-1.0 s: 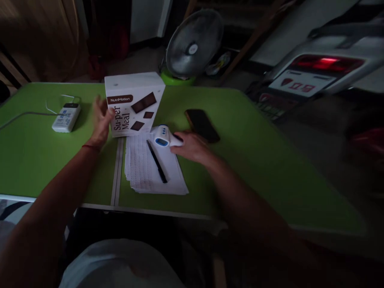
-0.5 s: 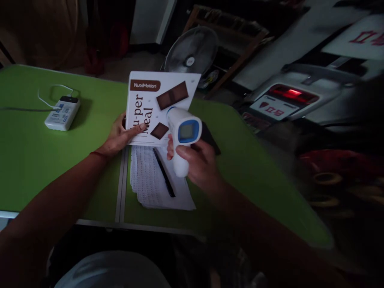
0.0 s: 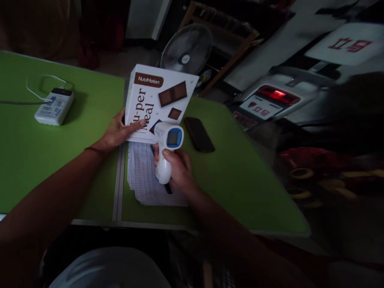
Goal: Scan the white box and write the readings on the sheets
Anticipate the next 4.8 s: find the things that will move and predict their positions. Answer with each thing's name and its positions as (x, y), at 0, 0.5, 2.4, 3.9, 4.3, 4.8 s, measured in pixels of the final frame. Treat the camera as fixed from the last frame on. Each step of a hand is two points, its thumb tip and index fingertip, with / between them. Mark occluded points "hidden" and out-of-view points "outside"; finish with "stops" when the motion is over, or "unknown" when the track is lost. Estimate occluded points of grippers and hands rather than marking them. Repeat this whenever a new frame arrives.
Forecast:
white NutriMotion box: (157, 104) (158, 102) (150, 96) (153, 94) stops
white and blue infrared thermometer: (167, 146) (166, 146) (179, 143) stops
black pen: (167, 186) (167, 186) (167, 186) (183, 152) (180, 152) (180, 153)
left hand: (149, 123)/(140, 116) (148, 131)/(139, 115) (131, 132)/(106, 103) (138, 145)/(113, 110) stops
right hand: (160, 149)/(153, 148) (157, 148)/(152, 149) (160, 155)/(162, 148) (156, 147)/(157, 150) stops

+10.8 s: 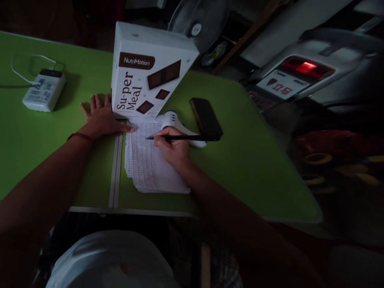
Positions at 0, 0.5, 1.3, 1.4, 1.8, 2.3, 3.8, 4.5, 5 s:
white NutriMotion box: (151, 70) (151, 70) (151, 70) (151, 70) (151, 70) (151, 70) (146, 76) (161, 89) (159, 89)
white and blue infrared thermometer: (179, 126) (179, 126) (179, 126) (179, 126) (179, 126) (179, 126) (172, 126) (187, 120) (180, 114)
black pen: (183, 138) (181, 138) (184, 138) (184, 138) (182, 139) (183, 137) (164, 170) stops
left hand: (136, 130)/(108, 93) (136, 132)/(108, 93) (136, 131)/(108, 93) (136, 131)/(108, 93) (137, 130)/(108, 93) (137, 131)/(108, 93) (136, 107)/(120, 89) (146, 112)/(137, 101) (146, 113)/(138, 101)
right hand: (155, 137)/(157, 141) (154, 139)/(155, 142) (155, 138)/(157, 141) (154, 138)/(157, 142) (154, 140)/(156, 142) (156, 138)/(158, 142) (174, 139)/(174, 125) (164, 136)/(165, 135) (159, 126)/(163, 126)

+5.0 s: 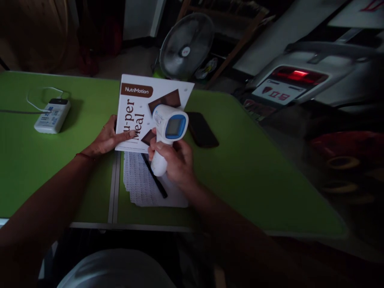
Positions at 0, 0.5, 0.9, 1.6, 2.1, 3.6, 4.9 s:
white NutriMotion box: (150, 112) (150, 112) (150, 112) (151, 113) (152, 113) (139, 106) (139, 106)
white and blue infrared thermometer: (167, 134) (165, 136) (165, 137) (165, 138) (167, 136) (177, 145) (177, 145)
black pen: (156, 178) (156, 178) (156, 178) (156, 178) (156, 178) hidden (174, 155)
left hand: (140, 134)/(134, 122) (139, 136)/(133, 123) (138, 137)/(132, 122) (138, 138)/(131, 122) (137, 132)/(130, 118) (179, 188)/(176, 187) (164, 205)/(172, 178)

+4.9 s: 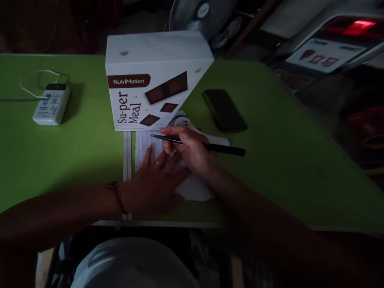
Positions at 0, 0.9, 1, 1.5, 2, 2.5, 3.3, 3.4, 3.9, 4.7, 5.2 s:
left hand: (179, 197)/(189, 168) (173, 179)/(166, 154) (174, 182)/(161, 151) (172, 183)/(158, 156) (174, 183)/(158, 154) (172, 183)/(159, 155) (172, 183)/(159, 154) (172, 183)/(159, 154) (172, 182)/(157, 153) (173, 185)/(158, 158) (172, 183)/(160, 158)
right hand: (174, 130)/(162, 138) (166, 136)/(165, 137) (166, 137)/(164, 138) (164, 138)/(163, 140) stops

